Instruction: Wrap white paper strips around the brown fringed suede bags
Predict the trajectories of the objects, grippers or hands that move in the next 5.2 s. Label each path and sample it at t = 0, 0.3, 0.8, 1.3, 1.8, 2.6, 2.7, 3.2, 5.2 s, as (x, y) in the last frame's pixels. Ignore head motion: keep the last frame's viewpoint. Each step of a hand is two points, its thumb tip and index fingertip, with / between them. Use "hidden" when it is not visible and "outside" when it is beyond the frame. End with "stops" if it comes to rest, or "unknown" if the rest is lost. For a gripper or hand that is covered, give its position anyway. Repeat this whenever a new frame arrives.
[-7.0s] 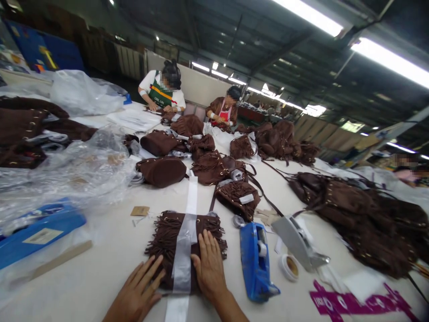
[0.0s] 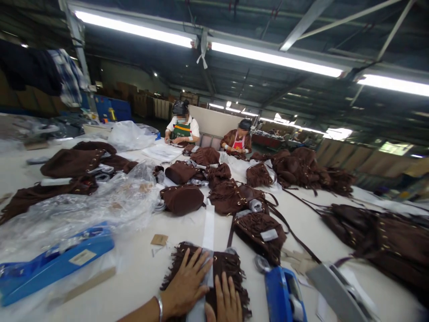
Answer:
brown fringed suede bag with white paper band: (204, 282) (204, 282) (204, 282) (202, 291) (206, 284) (196, 292) (197, 291) (198, 294) hidden
left hand: (203, 286)/(212, 261) (180, 290)/(184, 264) (174, 296)/(177, 267) (182, 281)/(183, 281) (181, 284)/(190, 264) (189, 295)/(181, 304) (191, 296)/(184, 304) (201, 292)/(187, 306) unknown
right hand: (209, 298)/(221, 279) (203, 294)/(207, 268) (210, 296)/(215, 270) (222, 286)/(236, 272) (236, 273)/(245, 259) (216, 287)/(212, 276) (214, 285)/(210, 278) (210, 287)/(206, 294) unknown

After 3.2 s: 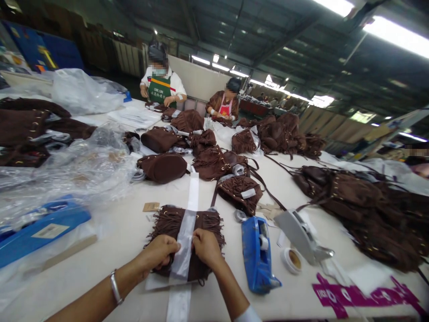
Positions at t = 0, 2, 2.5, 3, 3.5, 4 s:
brown fringed suede bag with white paper band: (184, 243) hidden (187, 222) (188, 238) (186, 245) (189, 235)

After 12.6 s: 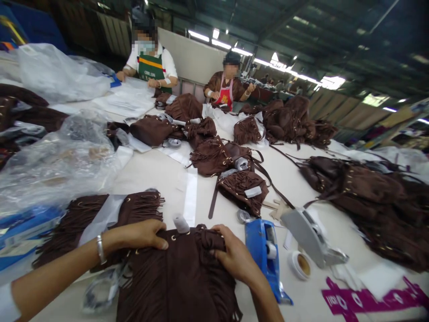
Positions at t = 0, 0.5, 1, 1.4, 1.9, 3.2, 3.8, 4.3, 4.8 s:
brown fringed suede bag: (180, 277) (174, 264) (178, 255) (180, 251) (173, 254) (172, 249) (182, 240) (180, 252) (178, 241)
left hand: (165, 246)/(164, 244) (175, 213)/(172, 214) (165, 298)/(164, 249) (145, 264)/(161, 251) (174, 302)/(187, 286) (170, 216)/(177, 205) (180, 238)/(187, 236) (182, 244)/(188, 240) (170, 239)/(177, 234)
right hand: (219, 255)/(213, 235) (214, 245)/(213, 230) (207, 289)/(218, 250) (213, 267)/(209, 262) (195, 261)/(189, 250) (189, 236)/(187, 233) (205, 205)/(197, 208) (120, 247)/(112, 240) (176, 211)/(174, 202)

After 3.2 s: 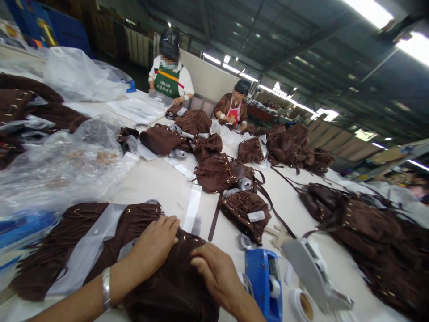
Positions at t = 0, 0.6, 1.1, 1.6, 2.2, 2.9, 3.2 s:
brown fringed suede bag: (173, 279) (184, 268) (180, 283) (178, 268) (178, 271) (183, 281) (183, 269)
left hand: (173, 237)/(180, 225) (183, 266)/(189, 263) (184, 272)/(189, 268) (170, 265)/(177, 259) (163, 254)/(181, 248) (145, 270)/(151, 278) (163, 247)/(157, 259)
right hand: (193, 266)/(191, 260) (213, 230)/(205, 233) (115, 270)/(108, 260) (179, 231)/(177, 220) (182, 230)/(181, 227) (178, 237)/(181, 233) (178, 241)/(180, 232)

